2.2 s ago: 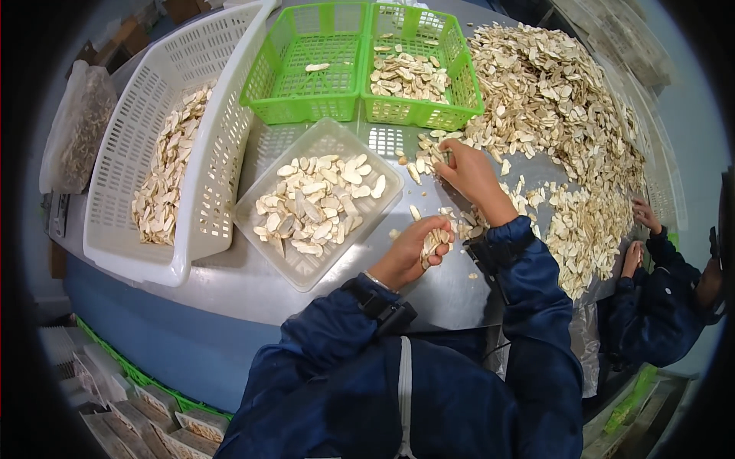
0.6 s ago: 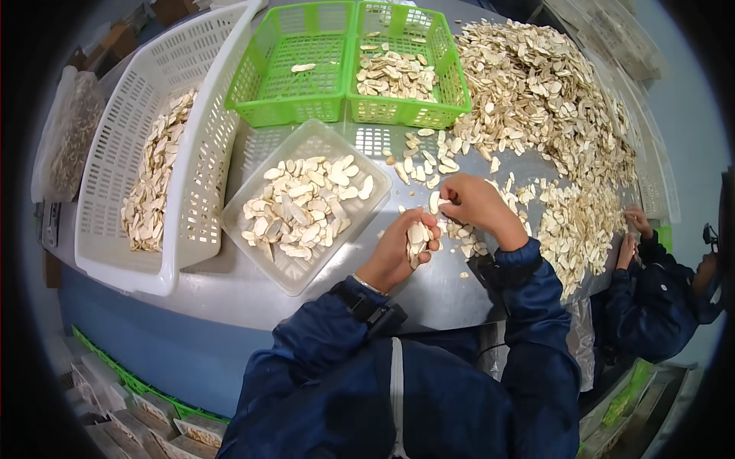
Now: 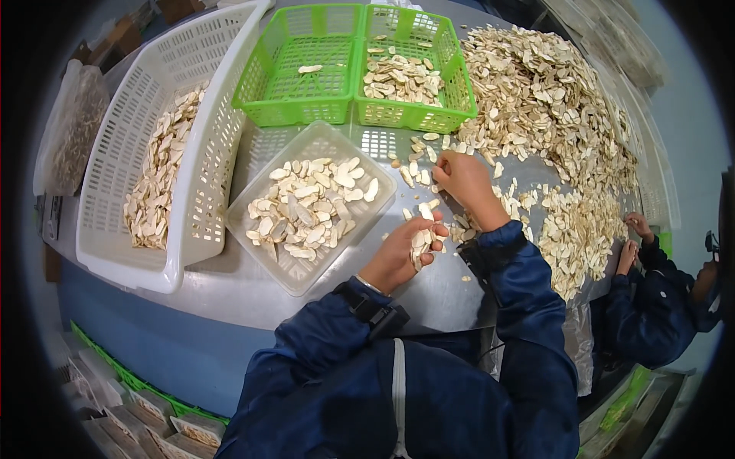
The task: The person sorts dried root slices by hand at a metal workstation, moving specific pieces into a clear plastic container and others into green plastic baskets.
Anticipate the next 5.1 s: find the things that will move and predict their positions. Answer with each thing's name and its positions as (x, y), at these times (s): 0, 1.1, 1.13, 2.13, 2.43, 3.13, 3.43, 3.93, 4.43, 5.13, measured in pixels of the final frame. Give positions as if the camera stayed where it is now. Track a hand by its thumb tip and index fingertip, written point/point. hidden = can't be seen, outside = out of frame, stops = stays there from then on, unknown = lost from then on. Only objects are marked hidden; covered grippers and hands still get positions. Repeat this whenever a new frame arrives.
small handful of dried root slices: hidden hidden hidden hidden hidden (410, 272) (403, 273) (387, 275) (376, 272) (371, 275)
left hand: (427, 219)/(439, 218) (411, 212)/(426, 214) (412, 211)/(427, 215) (333, 193)/(315, 170) (418, 221)/(428, 216) (412, 251)/(427, 258) (405, 251)/(418, 253) (387, 252)/(402, 252) (368, 246)/(389, 256) (373, 251)/(383, 261)
right hand: (438, 169)/(444, 171) (430, 198)/(426, 200) (431, 185)/(430, 184) (451, 198)/(453, 192) (447, 201)/(443, 197) (426, 223)/(427, 214) (414, 217)/(420, 213) (415, 218)/(414, 211) (390, 248)/(392, 244) (535, 208)/(538, 204)

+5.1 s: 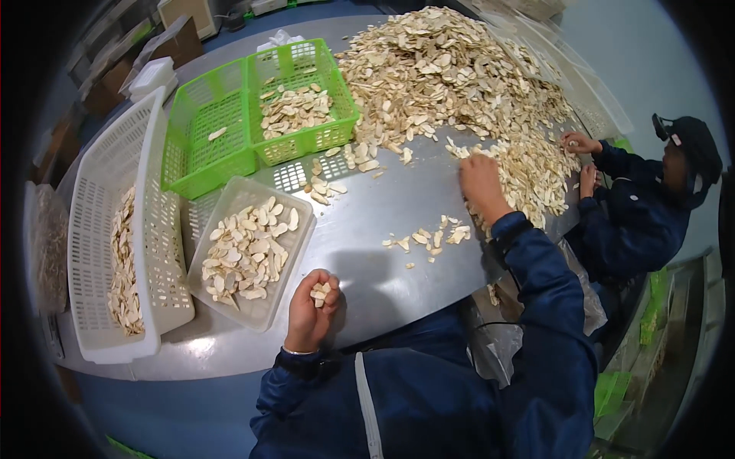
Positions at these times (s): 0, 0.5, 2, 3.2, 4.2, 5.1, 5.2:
small handful of dried root slices: (320, 294) (356, 260) (384, 254) (375, 263) (384, 256) (390, 262) (391, 263)
pale dried root slice: hidden hidden hidden hidden hidden (420, 221) (433, 236)
loose batch of dried root slices: hidden hidden hidden (372, 123) (374, 173) (385, 174) (385, 174)
left hand: (314, 272)/(326, 278) (357, 239)/(369, 239) (383, 233)/(393, 236) (374, 245)/(386, 249) (385, 238)/(396, 243) (396, 247)/(404, 246) (393, 246)/(403, 246)
right hand: (460, 174)/(462, 170) (431, 231)/(428, 223) (530, 238)/(535, 232) (370, 90)/(375, 77) (420, 195)/(415, 180) (427, 219)/(424, 215) (441, 229)/(437, 224)

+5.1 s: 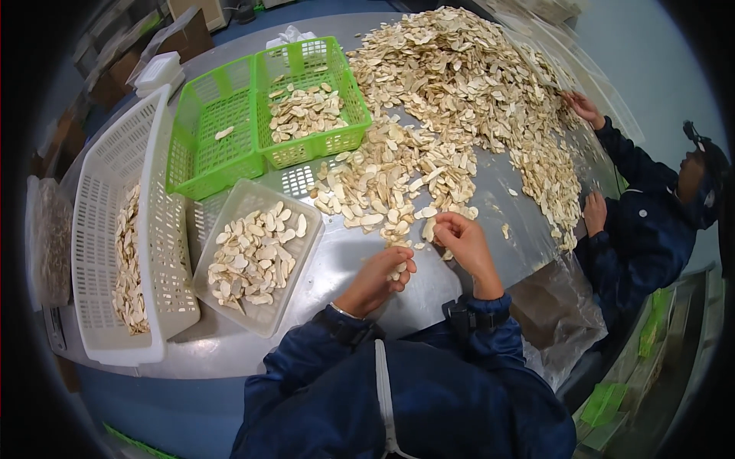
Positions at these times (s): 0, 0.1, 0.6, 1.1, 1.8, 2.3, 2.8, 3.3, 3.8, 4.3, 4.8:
small handful of dried root slices: (397, 271) (398, 272) (396, 271) (392, 272) (393, 272) (393, 271) (419, 271) (426, 272) (426, 277) stops
pale dried root slice: (430, 229) (441, 245) hidden hidden hidden hidden hidden hidden hidden hidden hidden
left hand: (404, 256)/(412, 255) (401, 255)/(412, 255) (397, 253)/(408, 255) (397, 251)/(407, 255) (396, 252)/(408, 255) (397, 252)/(408, 255) (422, 248)/(434, 253) (433, 251)/(444, 256) (433, 256)/(447, 268) (436, 260)/(445, 257) (425, 254)/(440, 271)
right hand: (437, 228)/(433, 223) (450, 239)/(446, 233) (479, 219)/(477, 210) (495, 225)/(496, 213) (478, 214)/(474, 206) (469, 216)/(468, 208) (464, 233)/(457, 227) (467, 229)/(467, 224) (476, 227)/(478, 211) (466, 245)/(467, 236) (455, 256)/(452, 245)

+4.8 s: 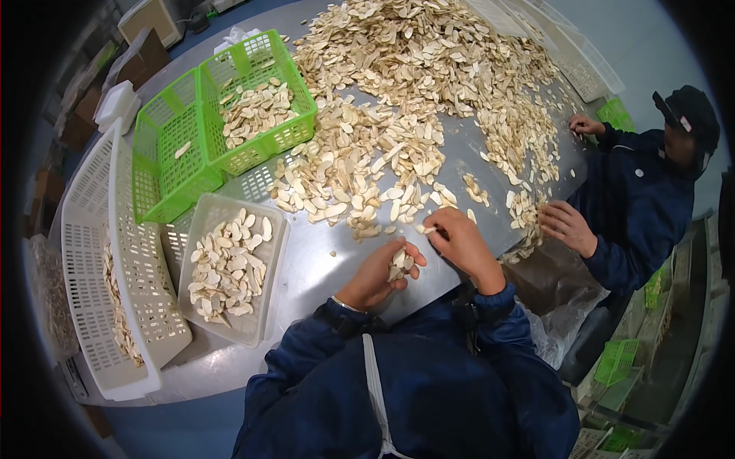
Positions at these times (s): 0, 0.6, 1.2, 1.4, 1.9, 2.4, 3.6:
right hand: (433, 234)/(428, 223) (435, 236)/(434, 224) (464, 208)/(465, 194) (440, 205)/(438, 193) (439, 175)/(431, 156) (462, 205)/(456, 197) (431, 224)/(432, 206)

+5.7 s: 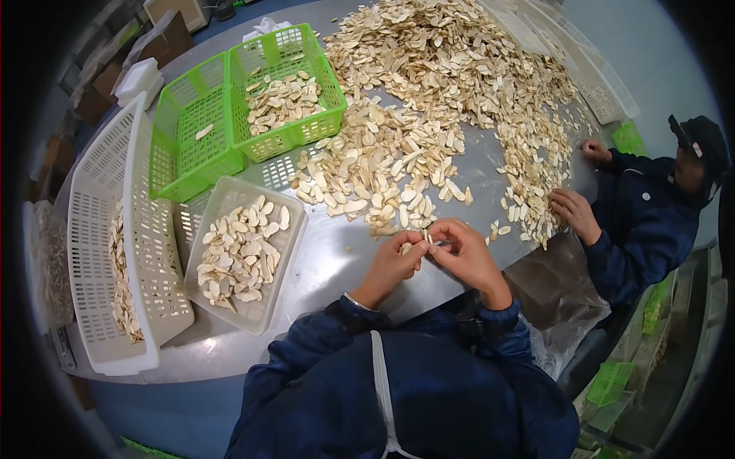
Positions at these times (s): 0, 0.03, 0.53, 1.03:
right hand: (433, 246)/(432, 233) (433, 246)/(432, 233) (430, 244)/(431, 236) (456, 226)/(457, 209)

